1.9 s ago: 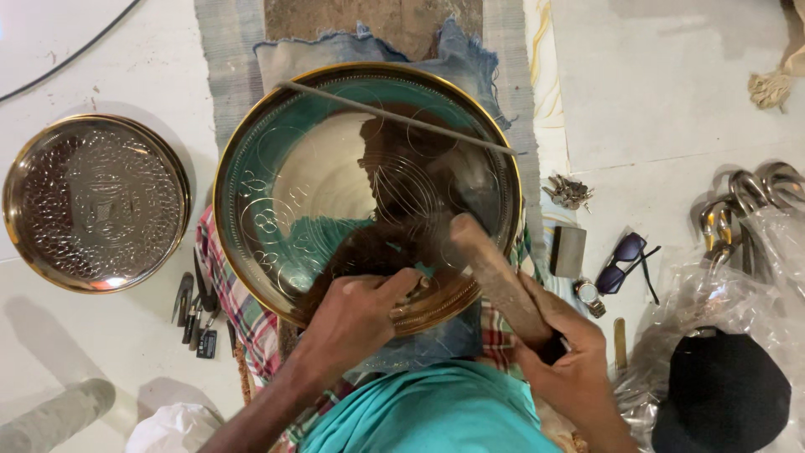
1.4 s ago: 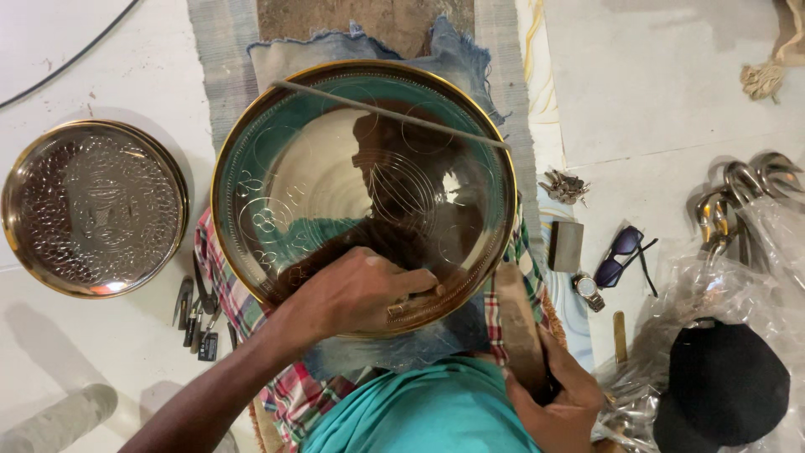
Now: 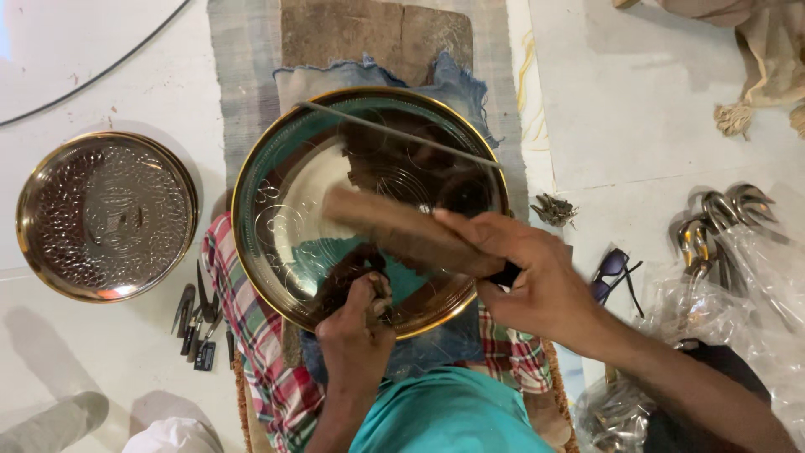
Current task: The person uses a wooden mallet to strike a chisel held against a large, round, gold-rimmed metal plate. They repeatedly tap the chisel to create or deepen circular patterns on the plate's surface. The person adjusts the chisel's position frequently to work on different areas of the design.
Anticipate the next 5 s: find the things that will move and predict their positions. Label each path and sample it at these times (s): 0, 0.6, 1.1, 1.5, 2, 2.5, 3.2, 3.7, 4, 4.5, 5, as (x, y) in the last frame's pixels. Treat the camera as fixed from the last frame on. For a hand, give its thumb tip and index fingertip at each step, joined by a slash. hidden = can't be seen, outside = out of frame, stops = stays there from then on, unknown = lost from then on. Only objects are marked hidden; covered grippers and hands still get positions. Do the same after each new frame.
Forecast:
wooden mallet stick: (428, 239) (551, 252) (558, 233) (540, 283) (510, 284) (382, 252) (473, 251) (471, 313) (488, 315) (440, 279) (403, 249)
small metal chisel: (379, 292) (322, 282) (227, 273) (261, 256) (359, 267) (360, 282) (399, 265) (384, 255) (375, 249) (368, 259) hidden
large gold-rimmed metal plate: (370, 214) (370, 214) (374, 214) (386, 208) (374, 213) stops
left hand: (376, 313)/(378, 278) (341, 289)/(322, 269) (257, 266)/(219, 263) (279, 252)/(257, 238) (356, 277)/(359, 250) (356, 290)/(348, 257) (368, 294)/(391, 260) (381, 294)/(419, 267) (363, 267)/(389, 240) (350, 284)/(365, 246) (358, 294)/(354, 262)
right hand: (483, 283)/(436, 208) (512, 289)/(534, 248) (509, 256)/(521, 236) (500, 298)/(511, 275) (488, 339)/(490, 308) (475, 311)/(438, 240) (494, 303)/(507, 240) (489, 365)/(502, 319) (487, 367)/(510, 315) (476, 339)/(471, 277) (488, 292)/(406, 225)

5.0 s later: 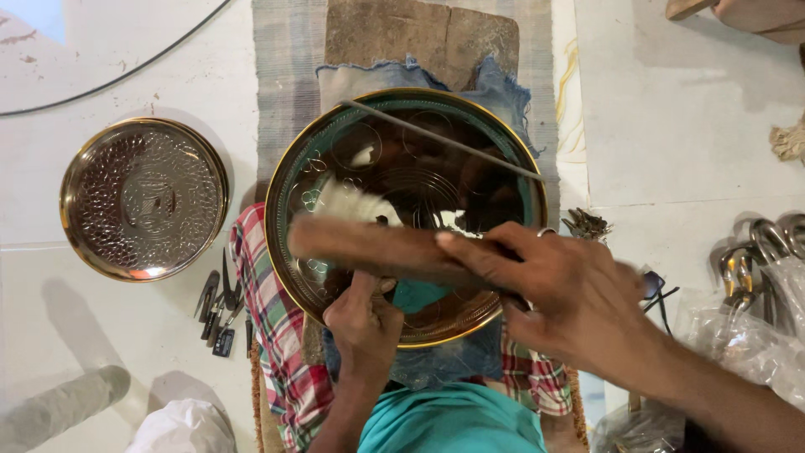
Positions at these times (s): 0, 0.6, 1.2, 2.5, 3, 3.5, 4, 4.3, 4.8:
wooden mallet stick: (434, 257) (409, 263) (461, 256) (409, 248) (408, 252) (467, 250) (462, 283) (533, 319) (505, 356)
small metal chisel: hidden hidden (397, 263) (379, 287) (383, 288) (396, 273) (416, 281) (429, 286) (444, 308)
left hand: (381, 296)/(380, 265) (378, 301)/(375, 276) (373, 292)/(394, 254) (373, 307)/(365, 263) (374, 298)/(380, 264) (374, 293)/(392, 261) (384, 296)/(414, 267) (389, 303)/(431, 273) (392, 295)/(450, 298)
right hand: (519, 308)/(439, 232) (449, 288)/(373, 250) (481, 327)/(486, 260) (484, 292)/(436, 220) (490, 304)/(436, 225) (514, 318)/(523, 248) (518, 349)/(504, 283) (514, 362)/(538, 312) (512, 403)/(534, 365)

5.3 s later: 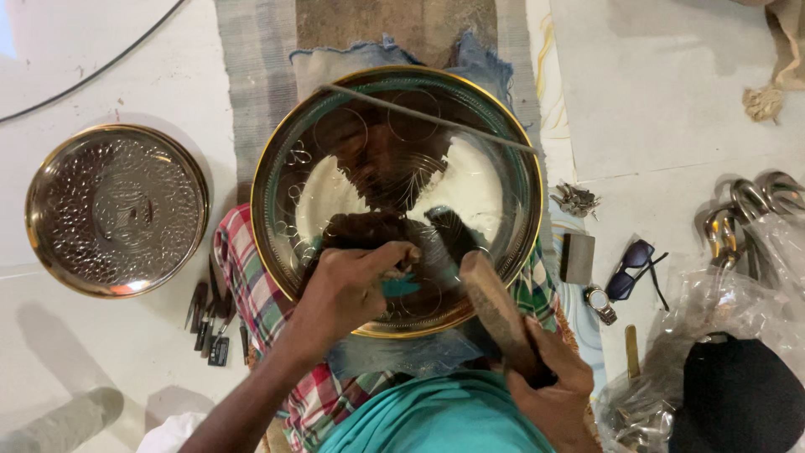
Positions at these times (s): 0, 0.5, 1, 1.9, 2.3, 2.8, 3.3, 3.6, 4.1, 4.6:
wooden mallet stick: (506, 322) (452, 249) (447, 250) (458, 249) (533, 297) (509, 339) (499, 324) (538, 344) (548, 308) (569, 228)
small metal chisel: (410, 258) (383, 267) (375, 287) (400, 262) (433, 273) (436, 280) (436, 267) (446, 284) (345, 277) (258, 255)
left hand: (375, 282)/(409, 246) (370, 292)/(382, 258) (367, 287)/(361, 259) (377, 286)/(399, 255) (389, 287)/(434, 260) (392, 280)/(449, 269) (390, 276)/(451, 263) (391, 285)/(452, 276) (361, 286)/(352, 268) (280, 250)/(260, 242)
right hand: (511, 365)/(531, 318) (532, 302)/(481, 226) (520, 285)/(431, 220) (509, 305)/(498, 231) (528, 347)/(562, 293) (517, 400)/(535, 344) (510, 378)/(527, 327) (527, 380)/(564, 338) (517, 338)/(526, 334) (515, 260)/(535, 257)

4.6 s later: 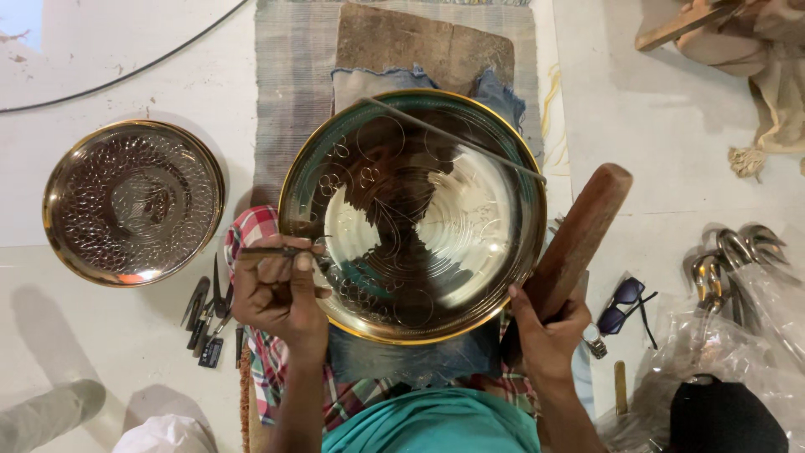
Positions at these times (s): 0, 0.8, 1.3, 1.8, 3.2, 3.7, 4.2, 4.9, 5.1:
wooden mallet stick: (569, 258) (438, 274) (456, 282) (466, 287) (498, 340) (497, 366) (526, 278) (443, 258) (456, 287)
small metal chisel: (279, 252) (391, 294) hidden hidden (454, 300) (454, 317) (423, 290) (395, 296) (400, 314)
left hand: (301, 250)/(283, 240) (388, 310)/(388, 280) (392, 316)/(392, 286) (401, 309)/(424, 282) (409, 304)/(458, 304) (415, 313)/(465, 317) (398, 310)/(424, 275) (388, 319)/(395, 286) (391, 321)/(400, 288)
right hand: (516, 285)/(534, 283) (494, 324)/(464, 256) (502, 325)/(419, 269) (517, 339)/(494, 285) (489, 388)/(514, 341) (504, 403)/(527, 359) (534, 327)/(554, 264) (503, 308)/(467, 237) (522, 341)/(482, 273)

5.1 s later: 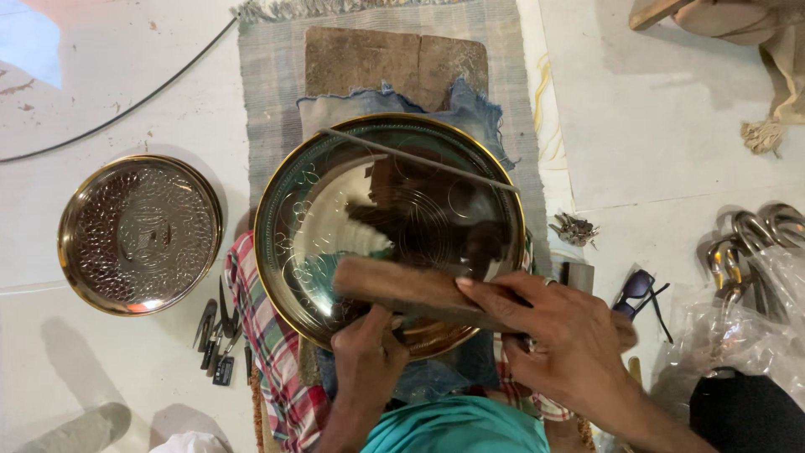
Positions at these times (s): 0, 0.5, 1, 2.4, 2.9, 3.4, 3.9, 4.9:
wooden mallet stick: (447, 297) (517, 361) (512, 376) (532, 340) (510, 315) (479, 287) (438, 273) (414, 268)
small metal chisel: (395, 326) (434, 319) (441, 320) (453, 305) (442, 283) (415, 289) (399, 306) (378, 302)
left hand: (388, 333)/(393, 300) (410, 328)/(439, 306) (410, 311)/(448, 308) (408, 307)/(464, 300) (401, 306)/(447, 282) (394, 309)/(422, 279) (390, 316)/(396, 281) (381, 316)/(376, 292)
right hand: (517, 348)/(471, 282) (523, 400)/(543, 362) (524, 422)/(542, 377) (515, 373)/(527, 326) (529, 358)/(537, 313) (519, 345)/(509, 281) (495, 317)/(447, 249) (467, 317)/(432, 253)

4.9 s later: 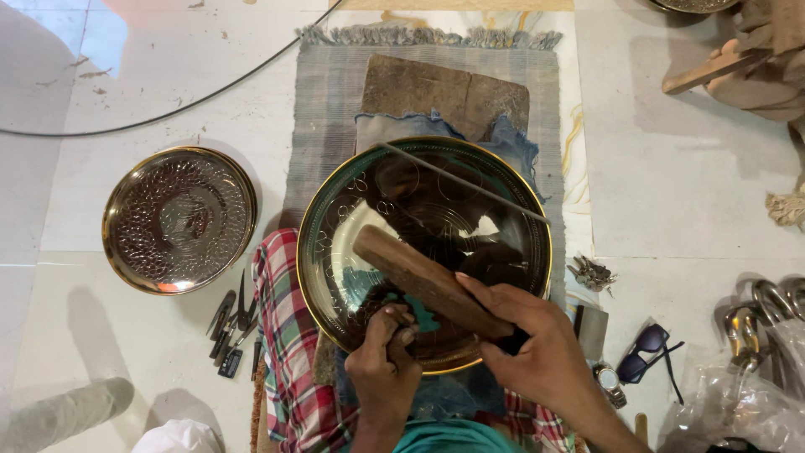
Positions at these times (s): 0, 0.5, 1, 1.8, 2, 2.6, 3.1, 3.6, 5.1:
wooden mallet stick: (440, 287) (411, 270) (435, 289) (493, 344) (500, 374) (518, 378) (515, 354) (509, 313) (448, 294)
small metal chisel: (399, 316) (398, 318) (408, 323) (438, 337) (447, 341) (449, 324) (452, 325) (443, 315) (394, 327)
left hand: (399, 330)/(398, 306) (402, 340)/(401, 318) (401, 340)/(405, 314) (435, 347)/(460, 328) (445, 356)/(468, 343) (414, 333)/(450, 324) (412, 335)/(453, 321) (412, 338)/(443, 307) (405, 330)/(396, 316)
right hand: (486, 342)/(460, 275) (473, 316)/(406, 244) (462, 322)/(405, 269) (523, 400)/(523, 346) (518, 423)/(527, 375) (519, 417)/(542, 375) (525, 409)/(541, 361) (525, 365)/(537, 308) (475, 325)/(400, 270)

